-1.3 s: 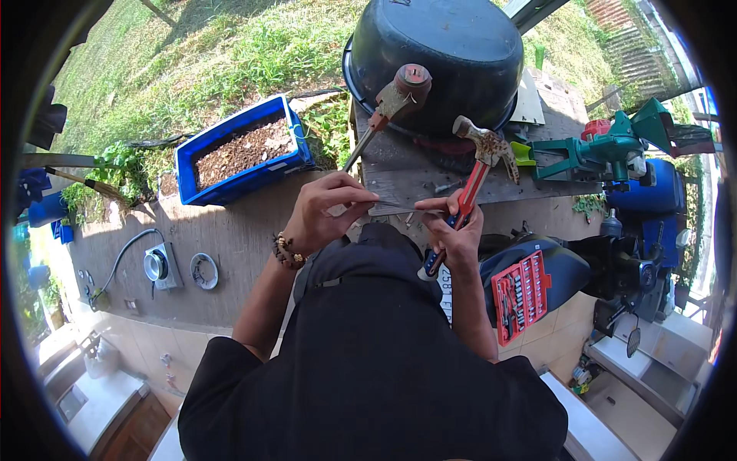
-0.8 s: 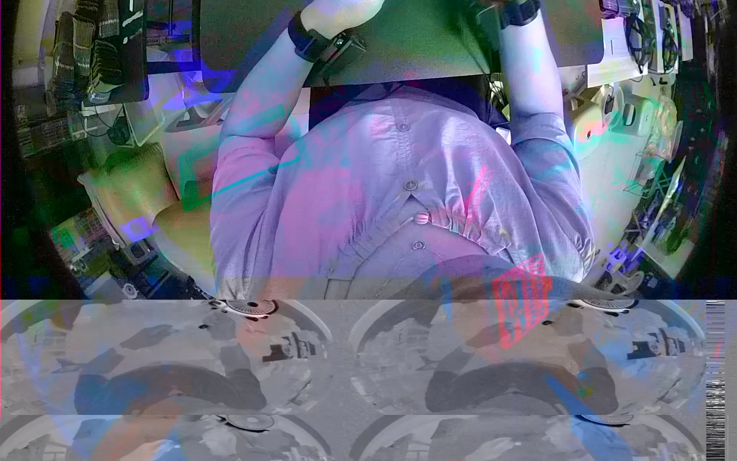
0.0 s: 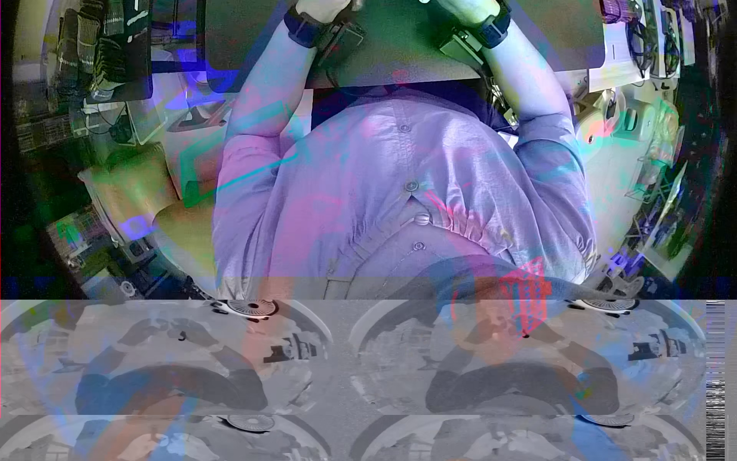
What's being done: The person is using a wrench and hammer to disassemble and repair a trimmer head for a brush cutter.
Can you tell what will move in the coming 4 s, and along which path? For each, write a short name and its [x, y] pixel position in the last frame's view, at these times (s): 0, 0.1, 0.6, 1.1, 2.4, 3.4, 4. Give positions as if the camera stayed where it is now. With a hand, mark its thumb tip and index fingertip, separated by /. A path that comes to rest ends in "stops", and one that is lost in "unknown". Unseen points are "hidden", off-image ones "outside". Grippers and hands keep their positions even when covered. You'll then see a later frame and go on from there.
claw hammer with red handle: [407, 190] [406, 190] [405, 167] [282, 318] hidden hidden hidden
flat dark metal cutter blade: [343, 236] [342, 237] [319, 252] [251, 357] [86, 307] [59, 289] [59, 292]
left hand: [338, 208]/[339, 201] [322, 229]/[321, 222] [312, 259]/[288, 253] [247, 361]/[241, 359] [85, 316]/[86, 311] [60, 297]/[60, 295] [61, 301]/[62, 300]
right hand: [447, 209]/[449, 210] [418, 194]/[425, 191] [424, 170]/[429, 162] [253, 344]/[260, 339] [86, 303]/[89, 306] [58, 284]/[62, 290] [58, 289]/[61, 294]

